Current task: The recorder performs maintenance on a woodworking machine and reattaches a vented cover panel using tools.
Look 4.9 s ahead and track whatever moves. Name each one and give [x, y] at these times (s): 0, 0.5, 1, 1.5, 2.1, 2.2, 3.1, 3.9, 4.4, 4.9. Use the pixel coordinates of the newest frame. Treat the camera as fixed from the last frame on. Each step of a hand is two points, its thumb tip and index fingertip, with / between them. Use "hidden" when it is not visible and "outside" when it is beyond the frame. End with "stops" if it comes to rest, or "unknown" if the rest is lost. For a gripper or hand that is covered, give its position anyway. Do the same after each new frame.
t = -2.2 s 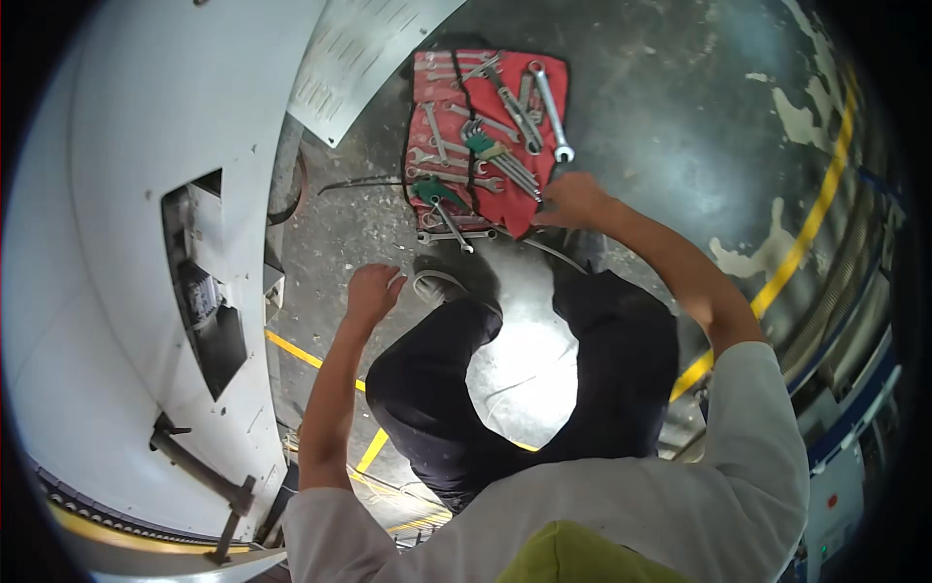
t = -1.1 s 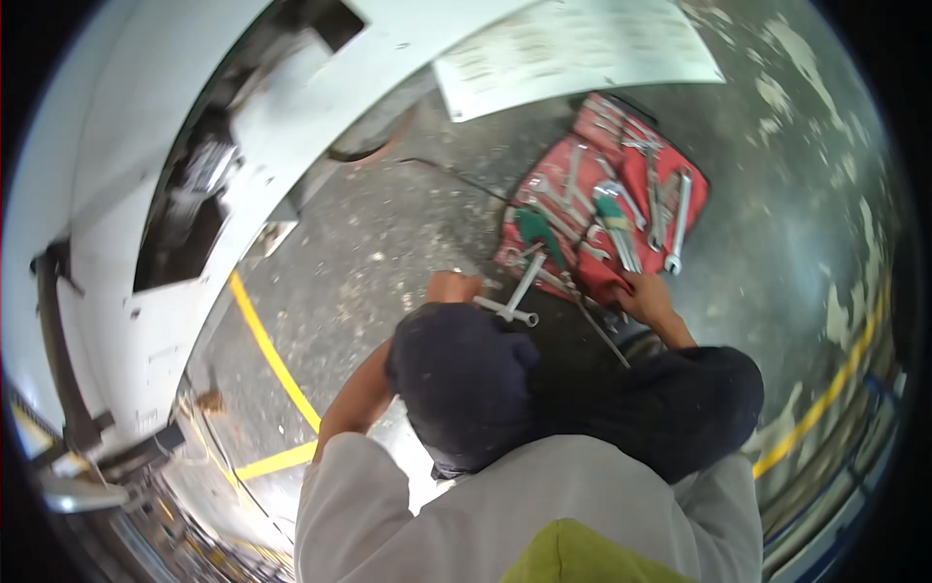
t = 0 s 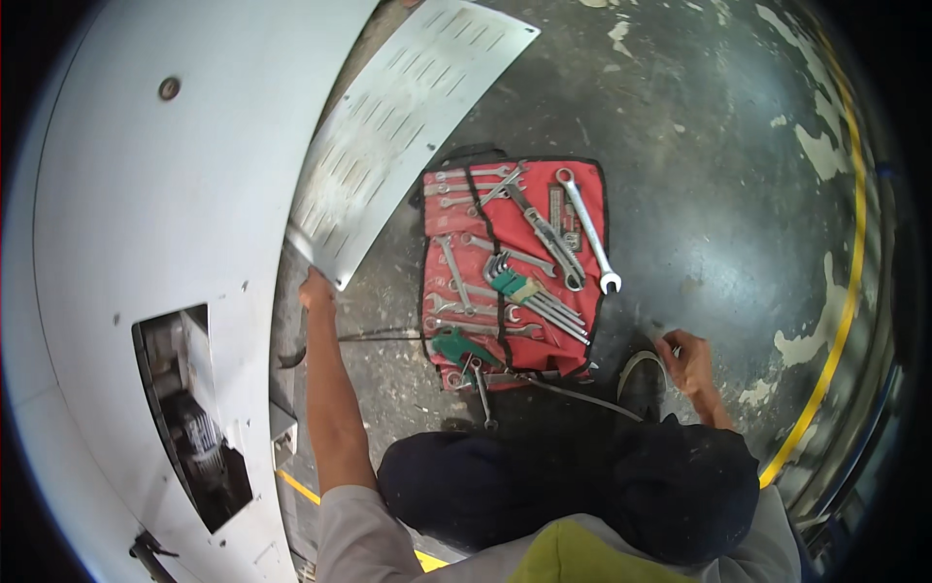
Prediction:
white vented metal cover panel: [400, 124] [429, 142] [497, 255] [413, 334] [383, 310] [385, 316] [338, 462] [306, 432] [288, 434] [282, 432]
silver combination wrench: [301, 245] [398, 338] [481, 452] [476, 422] [479, 431] stops
curved dark strip of belt: [296, 357] [296, 357] [296, 357] [296, 357] [296, 369] [300, 379] [363, 543] stops
left hand: [309, 263]/[327, 278] [365, 295]/[381, 305] [460, 439]/[466, 455] [454, 465]/[448, 463] [300, 396]/[282, 386] [305, 397]/[296, 389] [354, 524]/[348, 519] [311, 515]/[307, 511] [304, 503]/[300, 503] [302, 497]/[291, 497]
right hand: [661, 341]/[666, 344] [637, 312]/[639, 312] [535, 310]/[525, 305] [403, 375]/[415, 375] [356, 398]/[378, 399] [352, 402]/[371, 406] [316, 499]/[333, 509] [336, 289]/[339, 205] [303, 300]/[309, 242] [294, 305]/[300, 250]

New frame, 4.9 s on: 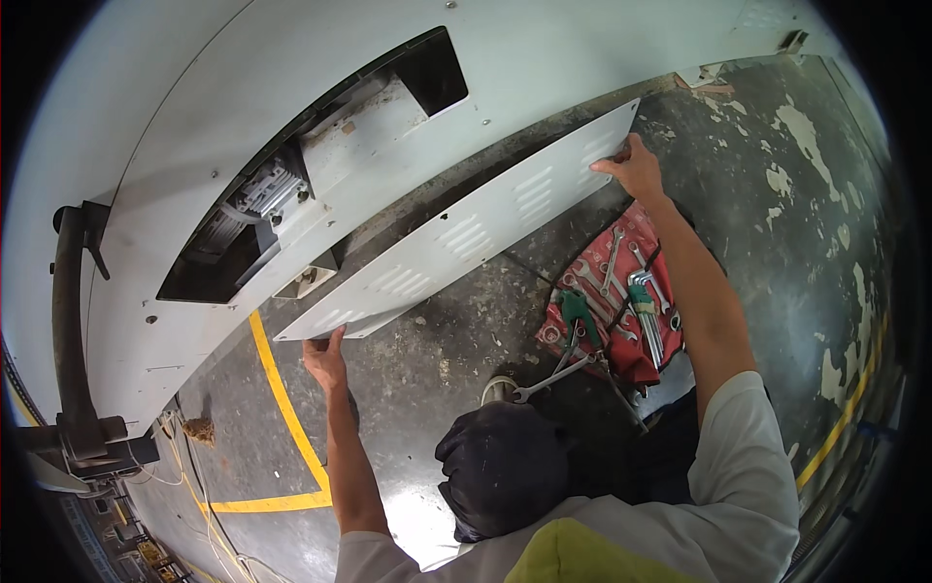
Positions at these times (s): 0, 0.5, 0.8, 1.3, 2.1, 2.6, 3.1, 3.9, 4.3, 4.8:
white vented metal cover panel: [466, 235] [470, 241] [483, 243] [513, 277] [473, 327] [494, 318] [702, 238] [871, 288] [766, 198] [480, 227]
left hand: [341, 329]/[323, 321] [344, 339]/[329, 329] [321, 326]/[294, 318] [282, 370]/[327, 360] [351, 392]/[354, 389] [351, 373]/[358, 377] [544, 196]/[537, 203] unknown
right hand: [594, 166]/[622, 146] [595, 171]/[624, 147] [618, 172]/[638, 157] [644, 209]/[654, 189] [615, 274]/[631, 276] [637, 265]/[655, 273] [850, 309]/[837, 314] unknown

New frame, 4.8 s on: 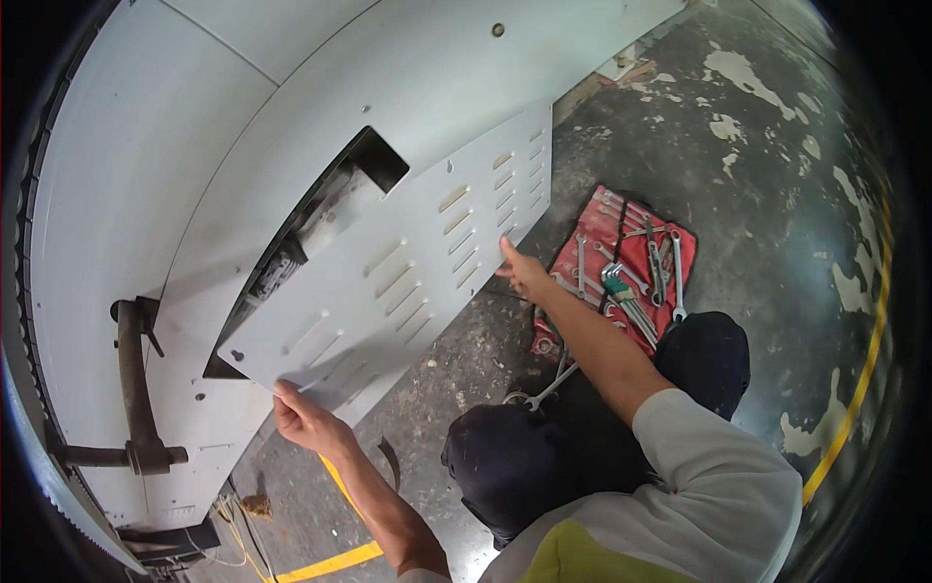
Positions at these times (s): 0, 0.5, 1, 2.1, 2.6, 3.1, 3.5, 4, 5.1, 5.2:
white vented metal cover panel: [415, 270] [403, 293] [381, 300] [401, 281] [414, 271] [420, 277] [454, 299] [472, 307] [657, 189] [661, 183]
left hand: [277, 386]/[304, 392] [277, 408]/[292, 402] [271, 417]/[283, 408] [273, 420]/[276, 407] [281, 410]/[285, 395] [285, 413]/[290, 401] [323, 395]/[338, 390] [347, 401]/[361, 399] [480, 181]/[502, 169] [486, 171]/[510, 160]
right hand: [502, 240]/[500, 268] [501, 257]/[510, 279] [485, 260]/[490, 282] [502, 254]/[507, 279] [520, 246]/[524, 273] [528, 253]/[527, 282] [557, 264]/[554, 286] [572, 275]/[567, 289] [758, 279]/[764, 271] [761, 282]/[766, 275]

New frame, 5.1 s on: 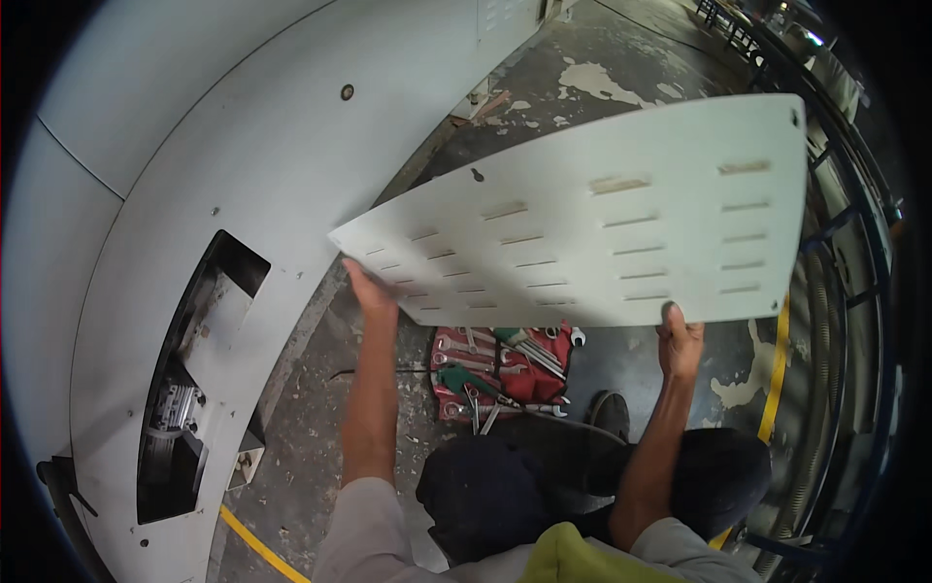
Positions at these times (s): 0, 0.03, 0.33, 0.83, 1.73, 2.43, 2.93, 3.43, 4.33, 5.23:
white vented metal cover panel: [546, 233] [550, 226] [560, 205] [614, 187] [367, 293] [284, 401] [252, 416] [216, 411] [186, 451] [180, 455]
left hand: [347, 261]/[368, 240] [352, 247]/[375, 227] [376, 200]/[403, 186] [369, 48]/[457, 96] [128, 478]/[160, 468] [202, 564]/[225, 561] [208, 569]/[213, 551] [176, 559]/[178, 543] [157, 560]/[162, 544] [148, 553]/[171, 557]
right hand: [673, 300]/[678, 289] [677, 303]/[681, 294] [669, 303]/[671, 296] [595, 327]/[599, 305] [446, 303]/[437, 334] [395, 319]/[404, 342] [356, 341]/[371, 362] [309, 342]/[324, 361] [273, 405]/[285, 413] [256, 395]/[268, 408]

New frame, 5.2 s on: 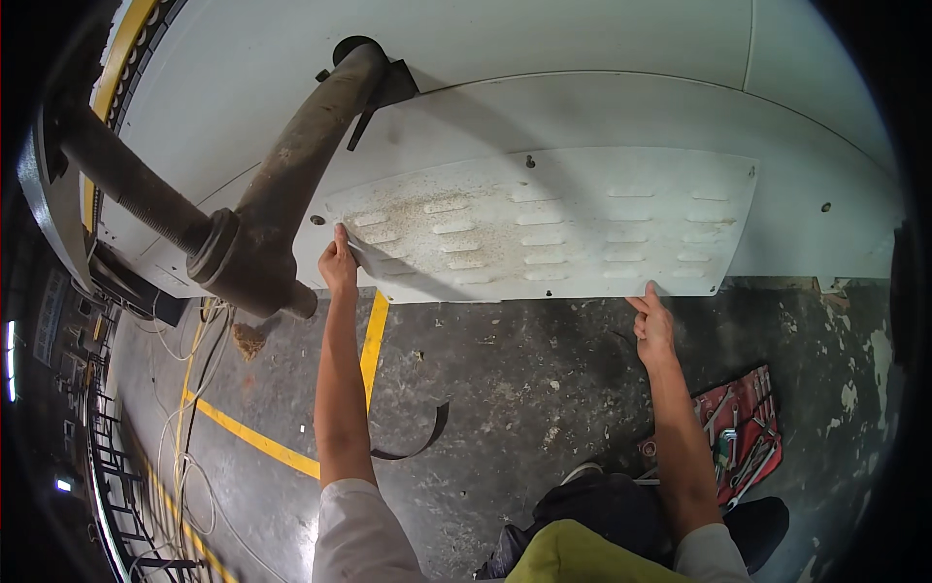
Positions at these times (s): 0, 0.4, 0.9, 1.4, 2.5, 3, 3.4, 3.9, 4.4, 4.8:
white vented metal cover panel: [540, 230] [559, 224] [544, 224] [553, 213] [530, 207] [546, 212] [543, 211] [545, 210] [533, 219] [538, 212]
left hand: [339, 224]/[352, 253] [350, 221]/[364, 242] [338, 224]/[353, 253] [345, 212]/[358, 238] [349, 216]/[361, 232] [359, 211]/[367, 217] [358, 211]/[366, 218] [360, 209]/[369, 221] [356, 214]/[369, 225] [359, 212]/[371, 229]
right hand: [652, 282]/[633, 297] [663, 280]/[644, 291] [656, 278]/[636, 289] [663, 268]/[643, 280] [640, 242]/[631, 267] [640, 246]/[636, 265] [641, 242]/[636, 263] [643, 235]/[641, 261] [654, 225]/[690, 224] [655, 221]/[687, 226]

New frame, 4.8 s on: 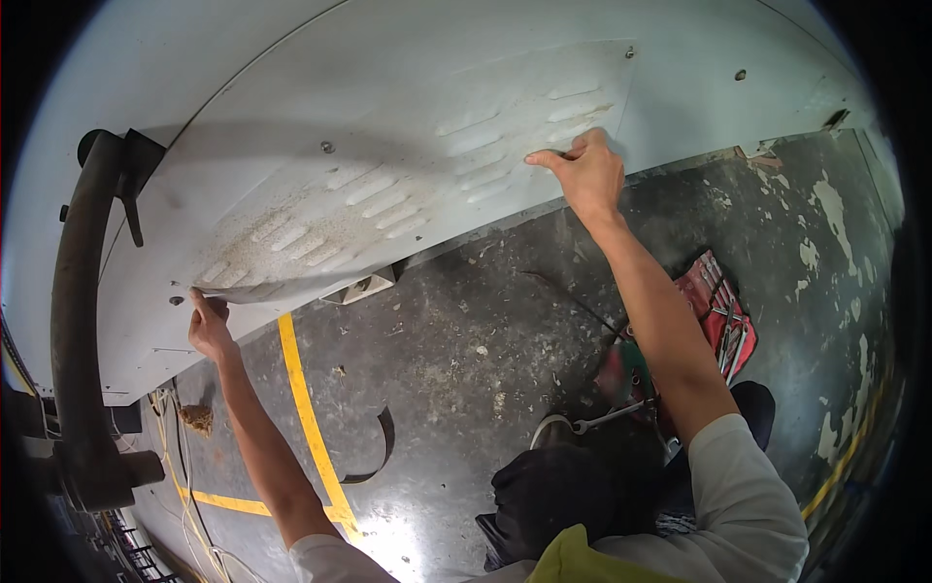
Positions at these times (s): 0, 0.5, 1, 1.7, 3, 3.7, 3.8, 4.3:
left hand: [193, 289]/[216, 296] [346, 264]/[376, 273] [348, 249]/[383, 258] [348, 263]/[351, 278] [233, 263]/[218, 296] [261, 397]/[256, 397] [248, 400]/[255, 401] [261, 340]/[285, 334]
right hand: [532, 161]/[579, 153] [531, 166]/[575, 159] [526, 161]/[569, 156] [573, 193]/[600, 182] [693, 190]/[707, 188] [663, 162]/[675, 162] [656, 160]/[670, 154] [238, 349]/[200, 315]

